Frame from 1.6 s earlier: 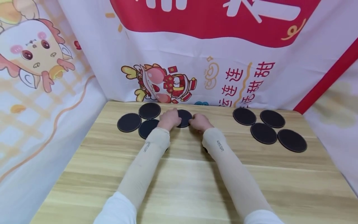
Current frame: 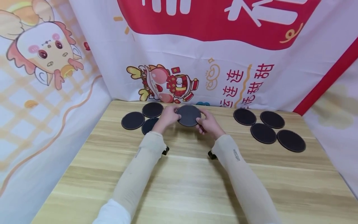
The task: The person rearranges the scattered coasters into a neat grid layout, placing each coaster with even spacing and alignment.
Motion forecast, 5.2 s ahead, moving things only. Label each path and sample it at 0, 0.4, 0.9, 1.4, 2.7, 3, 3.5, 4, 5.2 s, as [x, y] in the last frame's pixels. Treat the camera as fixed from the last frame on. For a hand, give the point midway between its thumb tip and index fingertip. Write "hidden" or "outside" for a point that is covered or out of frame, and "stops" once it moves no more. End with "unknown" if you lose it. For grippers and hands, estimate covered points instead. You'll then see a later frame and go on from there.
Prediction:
round black coaster: [189, 116] [187, 119] [184, 126] [179, 136] [177, 142] stops
round black coaster: [245, 116] [245, 116] [245, 116] [245, 116] [245, 116] [245, 116] [245, 116] [245, 116] [227, 119]
left hand: [178, 113] [176, 116] [174, 122] [169, 132] [164, 135] [164, 135] [165, 136] [164, 134] [216, 120]
right hand: [194, 113] [192, 117] [190, 123] [185, 132] [181, 138] [181, 139] [181, 138] [206, 128] [233, 115]

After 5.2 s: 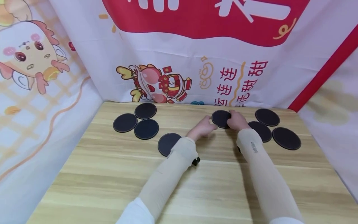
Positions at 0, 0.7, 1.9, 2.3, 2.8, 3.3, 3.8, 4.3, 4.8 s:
round black coaster: [222, 119] [217, 122] [208, 124] [204, 134] [198, 141] [199, 145] stops
left hand: [211, 120] [203, 119] [197, 119] [193, 128] [189, 136] [189, 141] stops
right hand: [228, 115] [223, 122] [217, 120] [212, 130] [206, 138] [206, 143] [204, 144] [203, 142] [203, 141]

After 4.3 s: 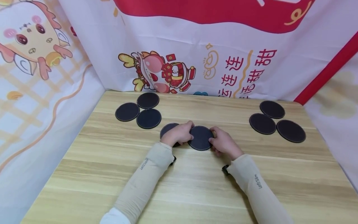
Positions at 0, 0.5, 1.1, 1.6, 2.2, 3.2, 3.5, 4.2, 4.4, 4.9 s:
round black coaster: [262, 124] [262, 124] [262, 124] [262, 124] [262, 124] [262, 124] [263, 122] [253, 122] stops
left hand: [191, 131] [191, 131] [192, 130] [191, 130] [192, 130] [198, 126] [214, 128] [241, 121] [241, 119] [238, 120]
right hand: [206, 134] [206, 133] [207, 132] [207, 132] [207, 132] [230, 119] [253, 119] [257, 119] stops

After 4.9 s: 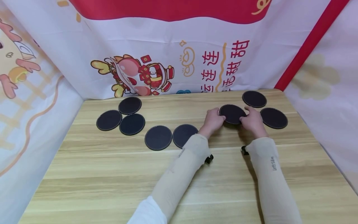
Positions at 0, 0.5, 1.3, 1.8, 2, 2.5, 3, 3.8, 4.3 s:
round black coaster: [232, 114] [229, 110] [222, 118] [220, 123] [220, 125] [218, 128] [216, 130] [214, 133] [214, 134]
left hand: [221, 115] [217, 110] [209, 114] [207, 118] [207, 120] [207, 126] [205, 127] [202, 126] [201, 126]
right hand: [240, 111] [236, 107] [230, 114] [226, 118] [225, 120] [224, 123] [222, 124] [218, 127] [217, 128]

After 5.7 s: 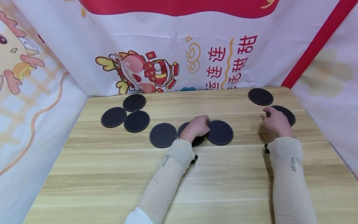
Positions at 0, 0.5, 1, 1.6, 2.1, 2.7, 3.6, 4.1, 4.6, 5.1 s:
round black coaster: [281, 116] [271, 115] [266, 116] [261, 117] [261, 114] [253, 123] [248, 131] stops
left hand: [206, 124] [209, 123] [243, 117] [252, 112] [248, 111] [239, 118] [235, 126] stops

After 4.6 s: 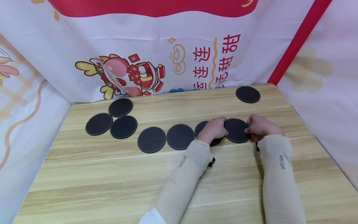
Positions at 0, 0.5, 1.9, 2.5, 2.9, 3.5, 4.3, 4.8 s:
round black coaster: [248, 95] [248, 95] [248, 95] [234, 100] [228, 101] [220, 93] [204, 96] [194, 110]
left hand: [224, 125] [224, 125] [227, 120] [223, 102] [219, 99] [206, 94] [192, 93] [182, 106]
right hand: [243, 128] [243, 129] [247, 103] [241, 102] [235, 103] [227, 94] [212, 92] [203, 105]

